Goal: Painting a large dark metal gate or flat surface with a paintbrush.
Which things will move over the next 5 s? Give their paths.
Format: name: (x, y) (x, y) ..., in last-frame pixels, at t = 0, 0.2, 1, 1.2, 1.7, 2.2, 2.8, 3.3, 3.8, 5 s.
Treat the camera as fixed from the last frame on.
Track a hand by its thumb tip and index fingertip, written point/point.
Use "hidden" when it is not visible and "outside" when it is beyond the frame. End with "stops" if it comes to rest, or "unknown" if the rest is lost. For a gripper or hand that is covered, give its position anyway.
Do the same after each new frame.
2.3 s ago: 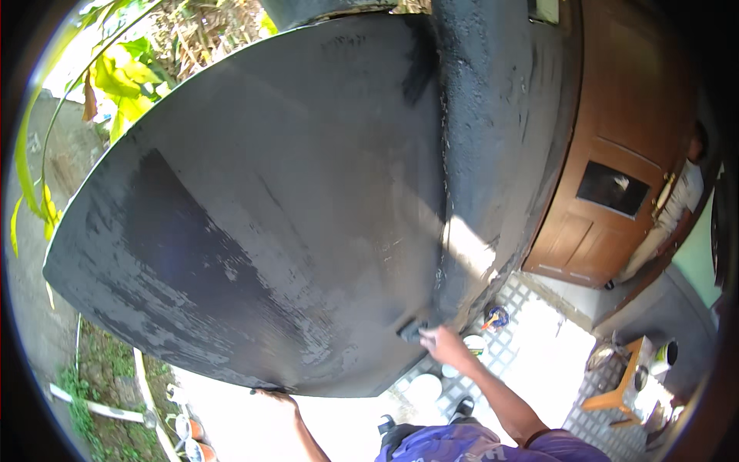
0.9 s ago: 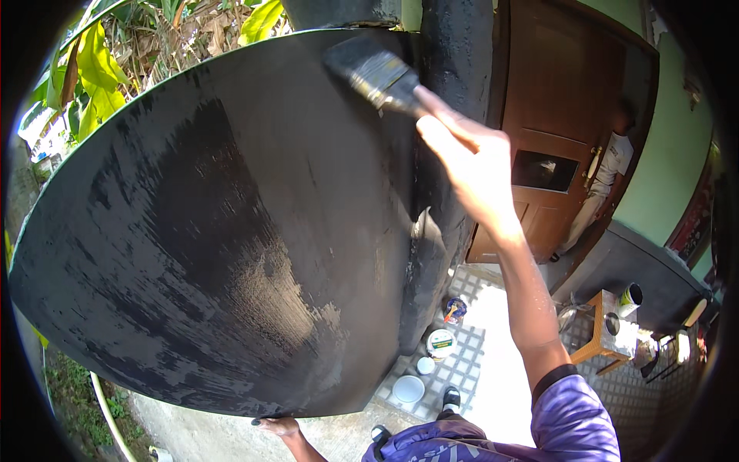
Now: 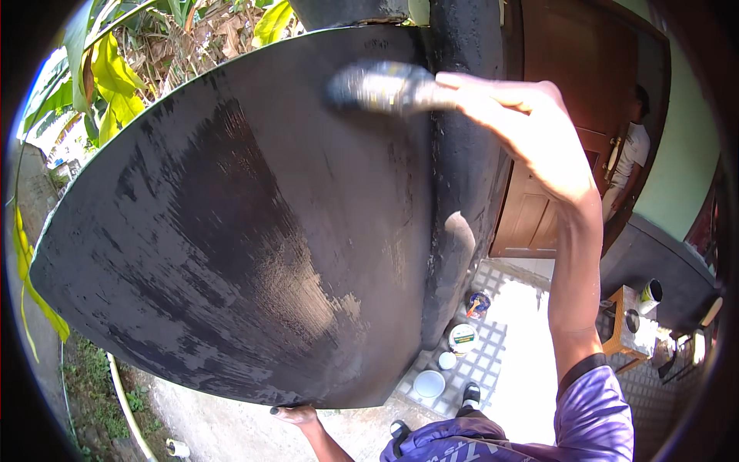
wide black-bristled paintbrush: (398, 90) (376, 115) (456, 194) (436, 156) (440, 196) (416, 327) (404, 211) (390, 268) (418, 334) (402, 323)
left hand: (268, 411)/(264, 379) (267, 409)/(262, 378) (265, 408)/(263, 378) (267, 405)/(263, 376) (263, 411)/(258, 383) (264, 415)/(263, 383) (262, 412)/(257, 382) (267, 416)/(246, 390) (260, 407)/(259, 381) (255, 401)/(252, 384)
right hand: (465, 111)/(450, 84) (410, 167)/(410, 130) (478, 226)/(476, 207) (448, 198)/(453, 175) (462, 241)/(470, 218) (433, 346)/(430, 331) (442, 215)/(442, 198) (410, 301)/(407, 279) (438, 350)/(435, 335) (418, 324)/(412, 315)

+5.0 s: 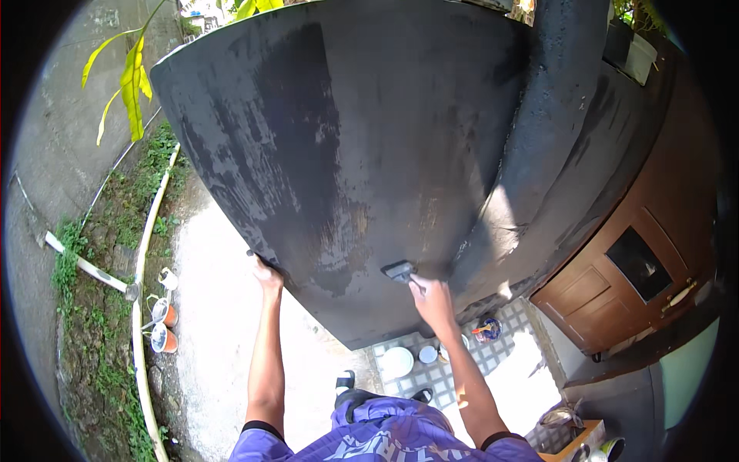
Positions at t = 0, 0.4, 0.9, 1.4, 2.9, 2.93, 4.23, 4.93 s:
wide black-bristled paintbrush: (403, 274) (375, 78) (364, 373) (382, 385) (368, 461) (368, 456) (370, 306) (382, 256)
left hand: (255, 255)/(263, 243) (259, 251)/(266, 233) (253, 256)/(271, 230) (273, 236)/(280, 219) (278, 220)/(290, 216) (277, 220)/(289, 217) (258, 233)/(257, 221) (260, 230)/(270, 226)
right hand: (413, 283)/(415, 274) (396, 155)/(402, 115) (366, 384)/(372, 377) (382, 402)/(384, 402) outside outside (372, 323)/(378, 314) (379, 288)/(398, 277)

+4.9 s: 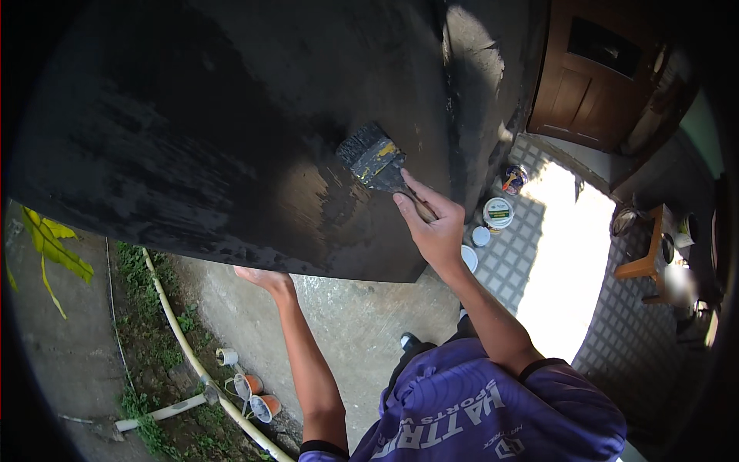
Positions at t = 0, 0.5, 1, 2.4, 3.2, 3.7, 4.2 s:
wide black-bristled paintbrush: (381, 165) (386, 218) (370, 172) (426, 317) (61, 96) (357, 264) outside
left hand: (243, 248)/(250, 236) (244, 245)/(253, 234) (242, 243)/(253, 235) (271, 223)/(280, 223) (234, 230)/(242, 226) (97, 243)/(82, 217) unknown
right hand: (405, 199)/(415, 174) (402, 233)/(403, 216) (390, 195)/(394, 190) (431, 326)/(439, 311) (108, 120)/(62, 96) (382, 286)/(377, 256) outside

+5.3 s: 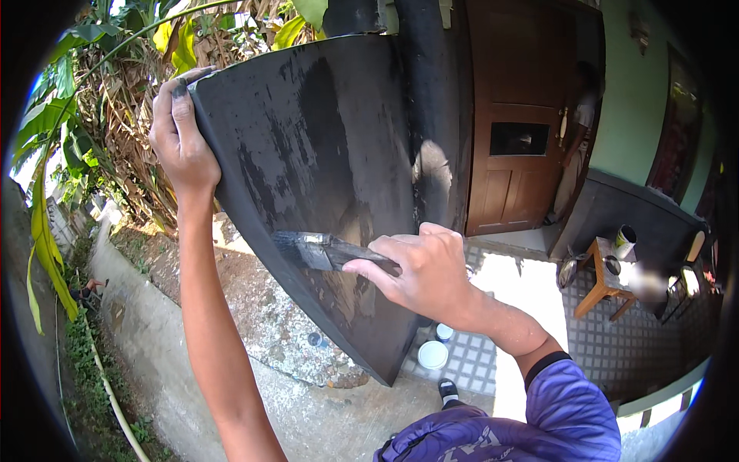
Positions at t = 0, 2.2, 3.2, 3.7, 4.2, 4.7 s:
wide black-bristled paintbrush: (327, 252) (372, 366) (380, 344) (371, 148) (427, 343) (527, 459)
left hand: (179, 93)/(201, 74) (170, 115)/(151, 95) (165, 113)/(133, 97) (169, 91)/(174, 77) (164, 94)/(178, 70) unknown
right hand: (356, 264)/(386, 255) (395, 370)/(398, 360) (401, 355)/(393, 342) (398, 161)/(394, 142) (431, 351)/(432, 343) (525, 459)/outside

